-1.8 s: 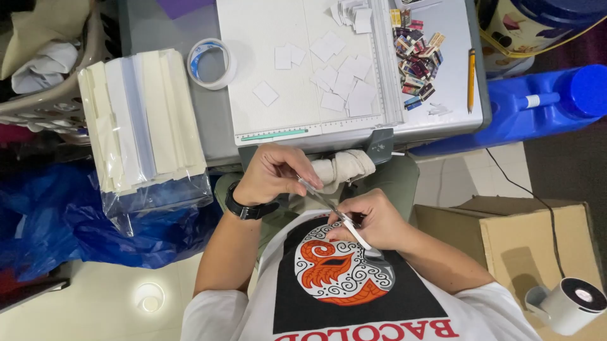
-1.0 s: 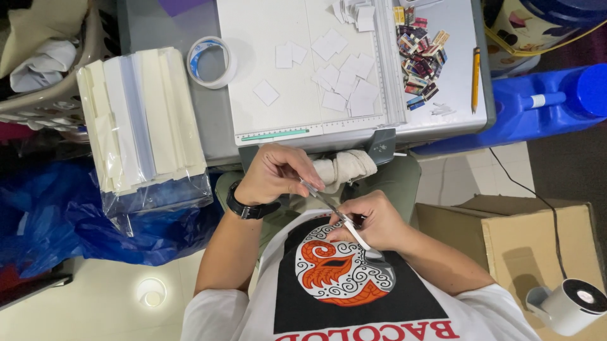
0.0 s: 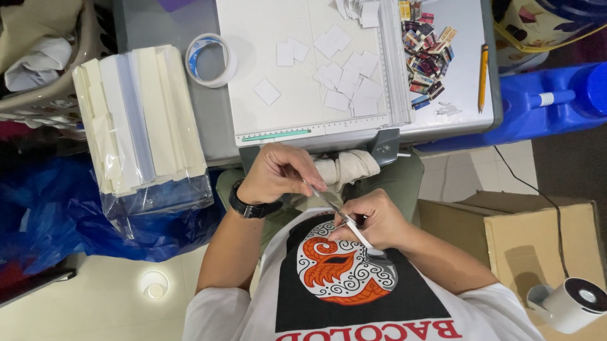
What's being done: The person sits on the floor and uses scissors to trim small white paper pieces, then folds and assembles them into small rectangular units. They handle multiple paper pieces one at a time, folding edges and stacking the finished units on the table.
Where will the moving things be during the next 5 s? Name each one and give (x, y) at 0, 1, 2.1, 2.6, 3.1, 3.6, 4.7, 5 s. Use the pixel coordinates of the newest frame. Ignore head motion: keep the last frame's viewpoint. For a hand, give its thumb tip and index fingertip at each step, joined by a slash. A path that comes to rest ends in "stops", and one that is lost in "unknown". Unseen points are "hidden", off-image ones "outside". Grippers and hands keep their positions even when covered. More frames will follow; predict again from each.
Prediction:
scissors with black and white handles: (338, 210) (356, 143) (301, 63) (252, 13) (249, 27) stops
tiny white strip of double-sided tape: (314, 189) hidden hidden hidden hidden (304, 127) (346, 156) (355, 155)
left hand: (317, 195)/(315, 183) (294, 105)/(299, 95) (280, 100)/(273, 75) (287, 111)/(280, 101) (274, 104)/(269, 97) (299, 120)/(292, 115) (266, 95)/(255, 85) (272, 95)/(260, 82)
right hand: (327, 236)/(334, 225) (351, 178)/(353, 150) (310, 92)/(309, 71) (255, 37)/(261, 27) (280, 80)/(274, 76) (314, 129)/(307, 127) (352, 160)/(349, 150) (360, 162)/(356, 154)

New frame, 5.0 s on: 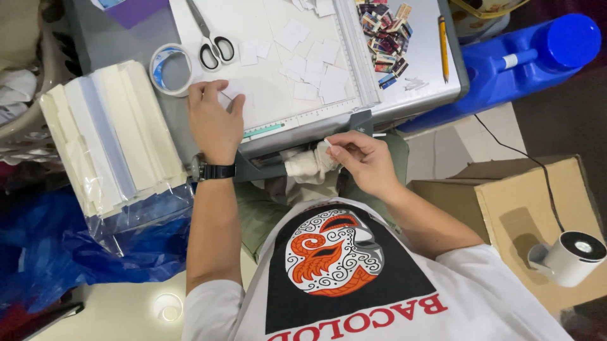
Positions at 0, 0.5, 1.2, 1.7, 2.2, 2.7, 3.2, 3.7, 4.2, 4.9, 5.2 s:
small white paper with blue printed side: (334, 84) (334, 84) (334, 84) (334, 84) (334, 84) (334, 84) (334, 84) (334, 84) (335, 82) (347, 96) (353, 130)
tiny white strip of double-sided tape: (327, 142) hidden hidden hidden (326, 63) (325, 153) (329, 156) (353, 144) (360, 136) (371, 129) (377, 121)
left hand: (239, 96)/(225, 85) (220, 96)/(215, 88) (221, 95)/(219, 90) (210, 95)/(212, 90) (227, 97)/(227, 93) (330, 154)/(322, 147) (330, 156)/(325, 155) (307, 122)/(308, 120) (329, 96)/(322, 85) (338, 94)/(340, 94) (341, 132)/(343, 132)
right hand: (333, 149)/(328, 141) (286, 110)/(283, 107) (311, 76)/(309, 73) (294, 77)/(299, 82) (332, 71)/(328, 62) (328, 157)/(329, 152) (335, 154)/(330, 152) (358, 143)/(353, 140) (370, 136)/(364, 136) (374, 135)/(371, 132) (375, 131)/(378, 125)

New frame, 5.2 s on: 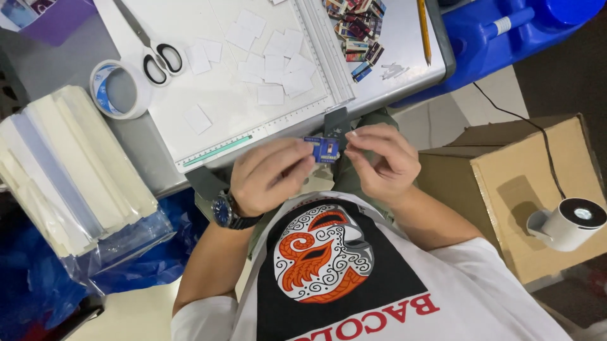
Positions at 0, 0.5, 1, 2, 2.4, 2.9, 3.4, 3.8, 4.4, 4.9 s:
small white paper with blue printed side: (323, 150) (312, 179) (299, 193) (284, 203) (269, 214) (273, 215) (278, 213) (284, 211) (282, 171) (273, 155)
tiny white strip of double-sided tape: (349, 135) (319, 174) hidden hidden hidden hidden hidden hidden hidden hidden
left hand: (310, 154)/(311, 155) (314, 183)/(307, 174) (290, 200)/(293, 191) (273, 205)/(266, 180) (269, 209)/(265, 182) (274, 211)/(269, 183) (277, 209)/(275, 184) (280, 206)/(279, 183) (268, 171)/(267, 149) (264, 158)/(259, 143)
right hand: (348, 147)/(351, 140) (323, 170)/(319, 166) (309, 181)/(306, 172) (326, 181)/(305, 184) (274, 212)/(273, 206) (277, 214)/(283, 212) (282, 211)/(285, 205) (288, 200)/(289, 202) (335, 157)/(338, 158) (413, 59)/(407, 59)

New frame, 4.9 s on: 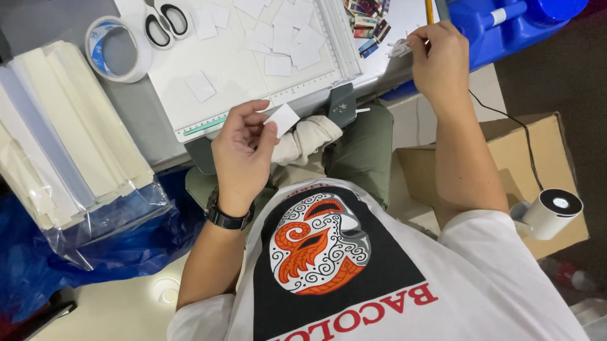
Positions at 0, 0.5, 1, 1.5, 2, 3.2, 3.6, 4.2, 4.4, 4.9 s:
small white paper with blue printed side: (282, 119) (286, 121) (294, 105) (293, 111) (298, 113) (302, 123) (299, 121) (305, 127) (300, 127) (307, 134)
left hand: (271, 123)/(267, 107) (279, 127)/(273, 109) (284, 117)/(299, 115) (295, 127)/(295, 118) (300, 128)/(300, 123) (301, 140)/(302, 131) (299, 140)/(302, 132) (306, 142)/(305, 139) (304, 145)/(301, 140) (298, 141)/(304, 138)
right hand: (417, 38)/(411, 39) (426, 31)/(415, 29) (328, 117)/(328, 97) (313, 132)/(308, 127) (316, 134)/(315, 129) (316, 136)/(315, 135) (319, 135)/(318, 133) (319, 143)/(319, 137) (321, 144)/(321, 140) (328, 139)/(325, 138)

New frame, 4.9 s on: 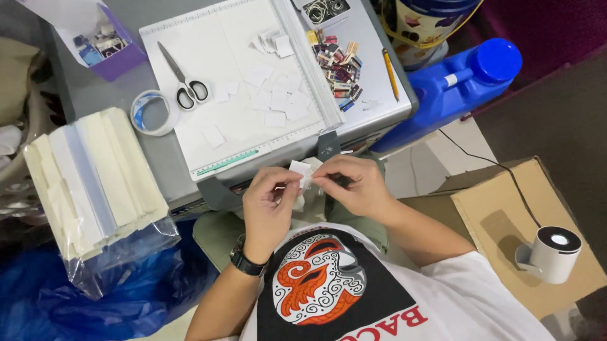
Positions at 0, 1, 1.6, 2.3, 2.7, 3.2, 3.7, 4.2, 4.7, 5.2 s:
small white paper with blue printed side: (300, 172) (297, 176) (294, 181) (294, 184) (294, 186) (295, 188) stops
left hand: (293, 178)/(297, 176) (300, 186)/(290, 183) (297, 189)/(291, 171) (295, 193)/(288, 177) (295, 195)/(290, 181) (298, 198)/(290, 181) (298, 198)/(291, 182) (297, 198)/(292, 184) (295, 200)/(291, 185) (292, 200)/(288, 186)
right hand: (317, 176)/(314, 175) (312, 181)/(309, 181) (303, 184)/(303, 183) (305, 184)/(302, 186) (304, 190)/(303, 189) (304, 193)/(303, 191) (303, 193)/(302, 192) (303, 192)/(302, 193) (300, 194)/(300, 194) (297, 195)/(298, 190)

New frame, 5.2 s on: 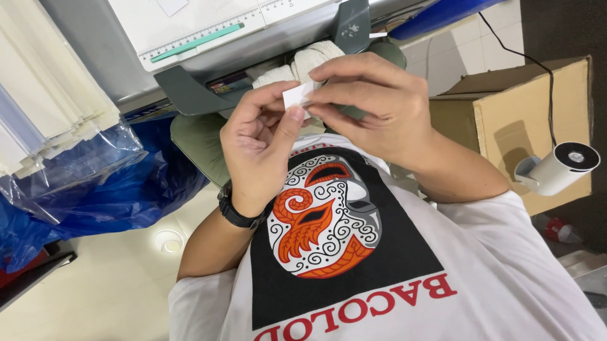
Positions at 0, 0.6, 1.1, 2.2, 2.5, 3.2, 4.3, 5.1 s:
small white paper with blue printed side: (299, 96) (301, 94) (312, 85) (315, 69) (315, 62) (318, 62) (311, 76) (297, 109)
left hand: (300, 110)/(293, 88) (301, 103)/(294, 80) (307, 96)/(295, 74) (299, 95)/(291, 44) (303, 89)/(293, 41) (306, 94)/(299, 45) (306, 110)/(294, 61) (285, 120)/(273, 68)
right hand: (309, 104)/(311, 97) (317, 105)/(316, 89) (323, 91)/(330, 83) (324, 57)/(328, 60) (324, 52)/(328, 52) (323, 60)/(332, 55) (325, 78)/(335, 72) (322, 96)/(309, 94)

